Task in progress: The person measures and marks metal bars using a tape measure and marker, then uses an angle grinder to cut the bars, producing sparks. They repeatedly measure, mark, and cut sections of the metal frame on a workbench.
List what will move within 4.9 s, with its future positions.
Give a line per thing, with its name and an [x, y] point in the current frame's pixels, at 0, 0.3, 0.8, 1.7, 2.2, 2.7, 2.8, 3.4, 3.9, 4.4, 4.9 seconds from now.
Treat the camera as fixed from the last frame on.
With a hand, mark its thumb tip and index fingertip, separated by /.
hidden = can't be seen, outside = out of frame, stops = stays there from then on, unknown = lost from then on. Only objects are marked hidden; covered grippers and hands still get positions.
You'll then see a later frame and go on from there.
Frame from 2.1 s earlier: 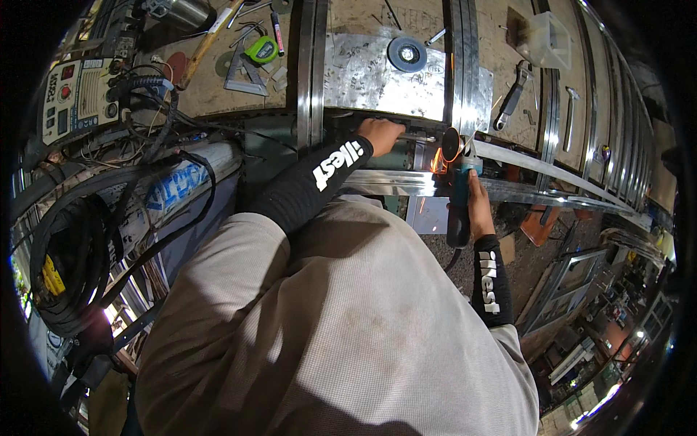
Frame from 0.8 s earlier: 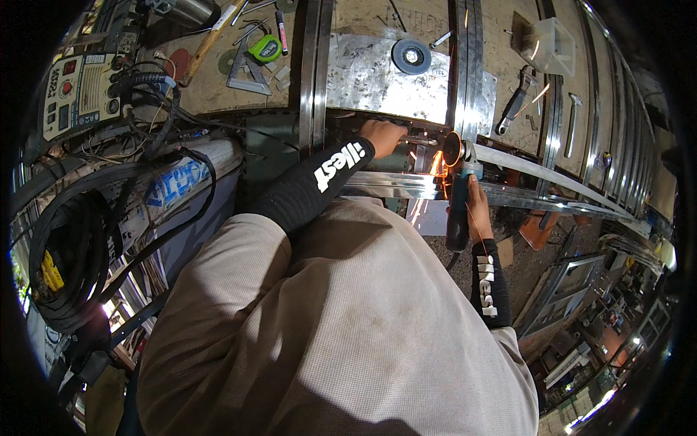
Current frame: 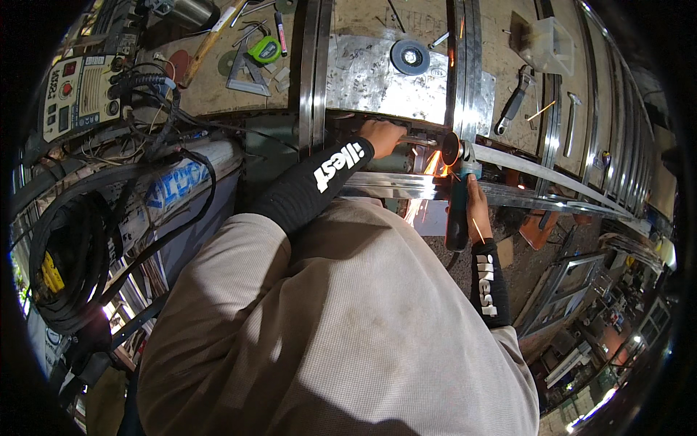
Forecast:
teal angle grinder: [462, 186] [461, 186] [461, 187] [460, 187] [461, 185] [493, 207] [499, 216] [473, 196] [455, 185] [389, 143] [374, 110]
metal locking pliers: [412, 138] [412, 140] [412, 140] [413, 143] [410, 137] [388, 134] [388, 141] [380, 179] [347, 173] [284, 145] [230, 142]
left hand: [397, 144]/[400, 136] [397, 144]/[400, 136] [397, 144]/[399, 138] [395, 149]/[401, 141] [397, 144]/[400, 135] [394, 148]/[388, 141] [395, 148]/[389, 150] [389, 186]/[386, 181] [345, 172]/[348, 180] [287, 144]/[290, 154] [221, 139]/[237, 145]
right hand: [473, 176]/[457, 181] [473, 175]/[457, 181] [472, 176]/[463, 177] [470, 178]/[465, 179] [472, 177]/[461, 179] [475, 209]/[487, 190] [475, 216]/[497, 193] [450, 213]/[486, 178] [433, 203]/[470, 168] [388, 173]/[419, 131] [393, 98]/[371, 109]

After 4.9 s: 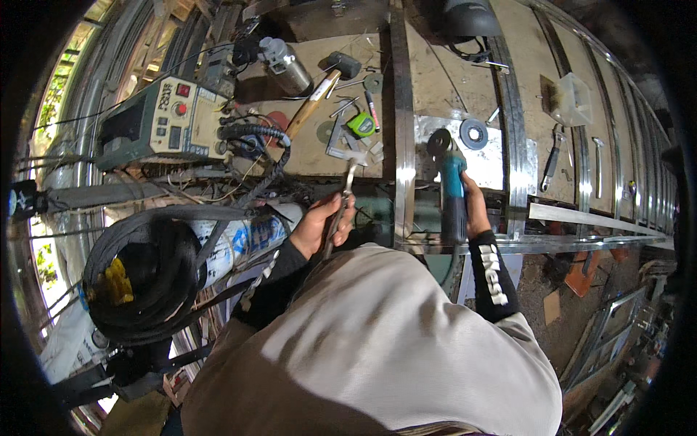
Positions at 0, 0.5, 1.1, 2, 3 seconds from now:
teal angle grinder: [453, 181] [441, 143] [445, 125] [447, 134] [447, 134]
metal locking pliers: [343, 202] [310, 211] [327, 203] [358, 185] [371, 180]
left hand: [335, 198]/[348, 205] [320, 241]/[321, 214] [311, 213]/[336, 236] [357, 200]/[359, 186] [362, 208]/[364, 190]
right hand: [465, 170]/[447, 180] [453, 156]/[437, 166] [432, 158]/[451, 148] [348, 204]/[350, 201] [362, 193]/[363, 196]

